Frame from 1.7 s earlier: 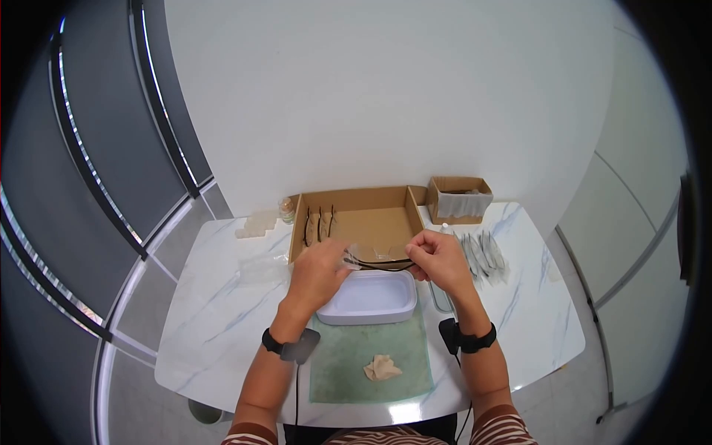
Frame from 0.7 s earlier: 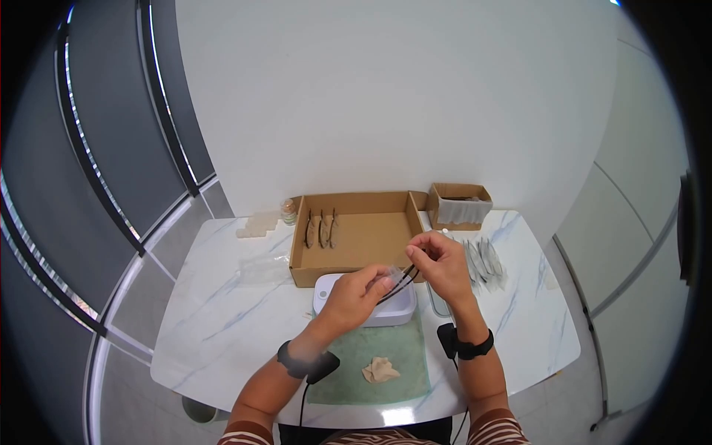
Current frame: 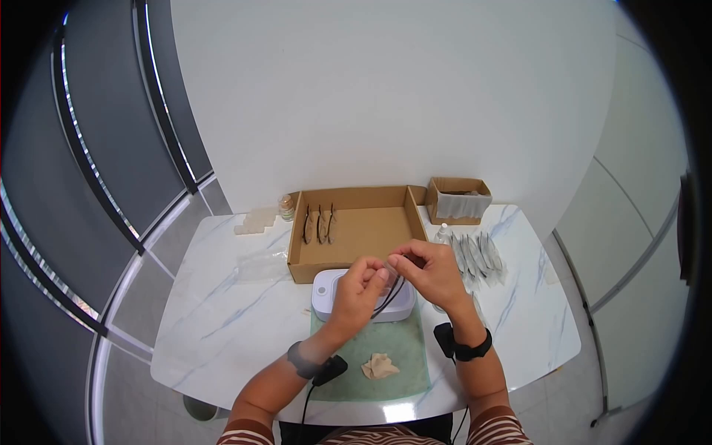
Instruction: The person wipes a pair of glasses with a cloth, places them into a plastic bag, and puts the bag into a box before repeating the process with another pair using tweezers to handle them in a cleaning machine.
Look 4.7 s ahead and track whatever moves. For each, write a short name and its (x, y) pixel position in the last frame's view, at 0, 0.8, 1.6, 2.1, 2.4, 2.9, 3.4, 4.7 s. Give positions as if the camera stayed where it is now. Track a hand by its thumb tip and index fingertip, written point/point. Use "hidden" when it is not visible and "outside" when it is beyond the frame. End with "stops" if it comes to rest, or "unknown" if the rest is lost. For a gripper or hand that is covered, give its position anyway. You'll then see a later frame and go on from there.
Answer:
black-armed glasses: (389, 295) (374, 295) (388, 307) (382, 305) (391, 302) (459, 350) (511, 329) (494, 315)
clear plastic bag: (384, 293) (373, 291) (381, 301) (377, 299) (388, 293) (460, 347) (512, 326) (494, 315)
left hand: (383, 271)/(383, 270) (364, 262)/(364, 257) (378, 269)/(380, 266) (368, 263)/(371, 263) (387, 275)/(388, 261) (438, 355)/(443, 336) (505, 324)/(520, 299) (481, 352)/(485, 345)
right hand: (393, 259)/(395, 256) (387, 269)/(390, 258) (385, 272)/(389, 270) (390, 267)/(390, 265) (413, 262)/(414, 264) (491, 347)/(492, 327) (525, 343)/(529, 343) (496, 334)/(502, 333)

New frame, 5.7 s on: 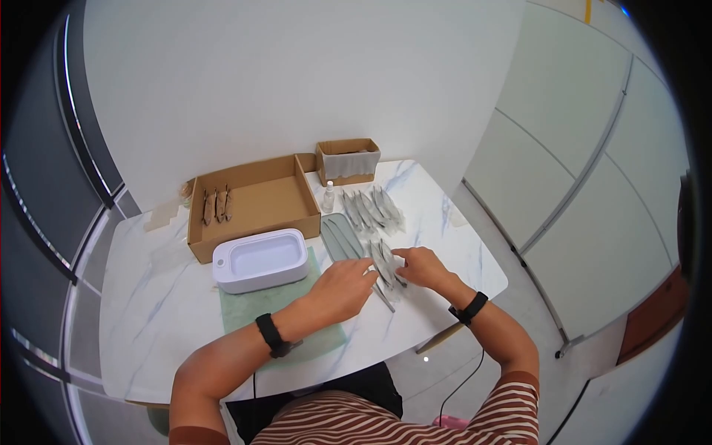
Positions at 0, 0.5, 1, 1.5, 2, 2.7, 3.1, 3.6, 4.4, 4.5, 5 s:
clear plastic bag: hidden hidden hidden (170, 254) (158, 251) (247, 224) (249, 222) (256, 217) (234, 228) (234, 228) (243, 223)
left hand: (367, 295)/(372, 277) (347, 291)/(339, 288) (172, 242)/(169, 233) (186, 264)/(182, 244) (166, 257)/(155, 241) (260, 230)/(249, 199) (260, 235)/(251, 200) (252, 229)/(250, 197) (265, 239)/(249, 198) stops
right hand: (399, 272)/(394, 255) (391, 254)/(392, 241) (253, 258)/(253, 254) (228, 259)/(230, 258) (215, 272)/(209, 261) (257, 235)/(258, 227) (259, 233)/(260, 227) (261, 228)/(262, 233) (253, 238)/(253, 236) (252, 239)/(251, 235) (255, 234)/(252, 225)

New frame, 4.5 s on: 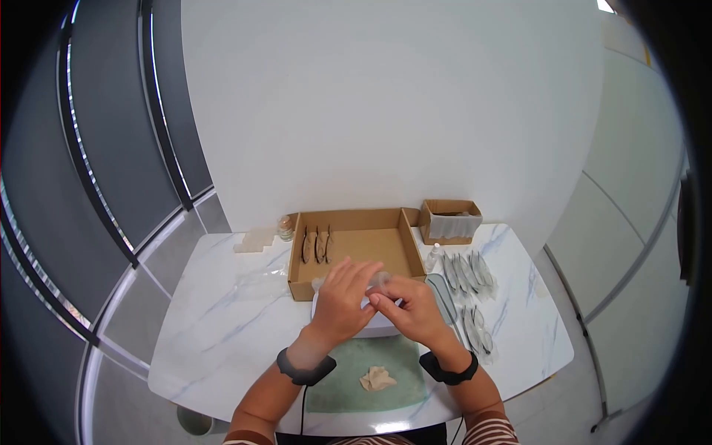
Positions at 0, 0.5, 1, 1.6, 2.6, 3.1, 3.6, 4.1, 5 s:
black-armed glasses: (327, 245) (327, 245) (327, 245) hidden (385, 231) (383, 269) (382, 284) (386, 285) (394, 323)
clear plastic bag: (356, 284) (369, 281) (276, 240) (278, 237) (321, 253) (336, 264) (340, 273) (355, 283) (379, 319)
left hand: (380, 296)/(379, 263) (381, 294)/(378, 263) (294, 242)/(282, 227) (288, 241)/(274, 221) (327, 263)/(319, 239) (337, 274)/(338, 249) (341, 281)/(351, 259) (363, 296)/(368, 265) (384, 316)/(382, 301)
right hand: (374, 298)/(372, 293) (381, 296)/(378, 285) (367, 249)/(370, 251) (332, 253)/(336, 257) (406, 237)/(407, 243) (415, 266)/(417, 271) (411, 278)/(412, 280) (417, 274)/(417, 277) (404, 296)/(406, 291)

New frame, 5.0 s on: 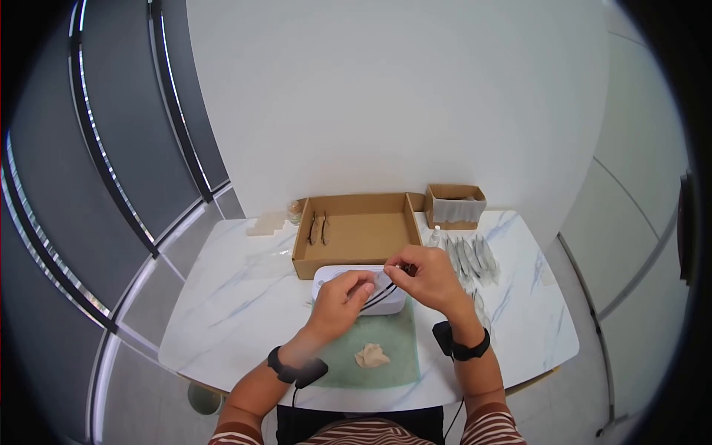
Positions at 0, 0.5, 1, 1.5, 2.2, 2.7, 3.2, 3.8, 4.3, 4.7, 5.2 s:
black-armed glasses: (379, 295) (387, 292) (383, 271) (380, 278) (380, 281) (387, 291) (461, 306) (504, 317) (506, 317) (496, 320) (494, 314)
clear plastic bag: (368, 291) (380, 289) (384, 268) (382, 277) (380, 278) (386, 288) (460, 298) (505, 315) (506, 318) (496, 320) (494, 316)
left hand: (372, 288)/(372, 275) (378, 273)/(378, 267) (375, 247)/(375, 239) (381, 246)/(383, 242) (377, 244)/(380, 244) (393, 257)/(396, 251) (438, 318)/(440, 300) (496, 296)/(496, 299) (507, 297)/(507, 300) (493, 297)/(494, 299) (486, 297)/(482, 298)
right hand: (389, 269)/(393, 265) (390, 257)/(392, 248) (398, 249)/(399, 240) (393, 248)/(395, 246) (395, 248)/(398, 252) (401, 259)/(403, 259) (495, 272)/(495, 271) (522, 331)/(527, 326) (514, 332)/(516, 332) (501, 335)/(504, 333) (502, 327)/(506, 327)

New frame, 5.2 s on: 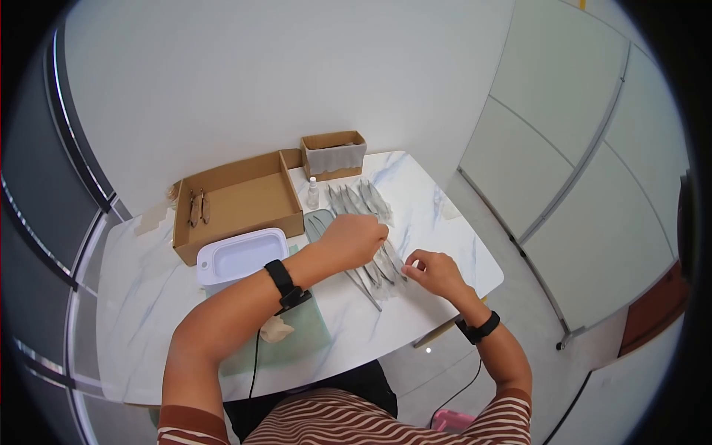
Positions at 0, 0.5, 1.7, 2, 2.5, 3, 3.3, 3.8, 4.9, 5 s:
clear plastic bag: hidden hidden (156, 261) (145, 257) (199, 214) (204, 230) (208, 227) (213, 228) (203, 227) (186, 219)
left hand: (374, 242)/(371, 244) (357, 260)/(343, 260) (166, 272)/(167, 273) (149, 269)/(146, 267) (209, 228)/(206, 223) (227, 235)/(213, 204) (222, 236)/(212, 210) (229, 240)/(215, 209) (212, 232)/(198, 211) (192, 225)/(178, 205)
right hand: (404, 270)/(410, 269) (388, 260)/(403, 270) (197, 293)/(216, 299) (197, 272)/(196, 264) (230, 223)/(232, 208) (224, 238)/(221, 237) (220, 231)/(215, 231) (215, 238)/(211, 237) (230, 216)/(228, 212) (236, 205)/(236, 205)

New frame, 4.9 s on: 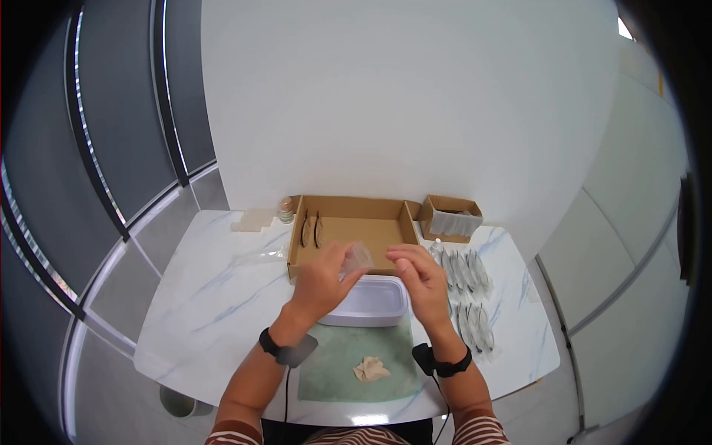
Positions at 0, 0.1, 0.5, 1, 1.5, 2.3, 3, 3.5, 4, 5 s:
black-armed glasses: (317, 230) (317, 230) (317, 230) hidden hidden (388, 247) (383, 279) (383, 283) (400, 298) (384, 307)
clear plastic bag: (353, 261) (337, 247) (271, 215) (274, 218) (279, 218) (335, 250) (341, 261) (363, 277) (390, 295) (385, 300)
left hand: (360, 269)/(354, 244) (340, 255)/(334, 232) (281, 222)/(267, 206) (284, 222)/(268, 204) (288, 224)/(273, 206) (335, 262)/(332, 237) (343, 270)/(348, 247) (369, 291)/(373, 266) (400, 300)/(394, 282) (374, 283)/(376, 276)
right hand: (395, 263)/(389, 257) (398, 253)/(393, 252) (344, 238)/(354, 240) (312, 239)/(327, 241) (330, 236)/(338, 242) (413, 256)/(413, 261) (408, 276)/(408, 279) (408, 273)/(408, 275) (410, 271)/(412, 272) (404, 289)/(404, 274)

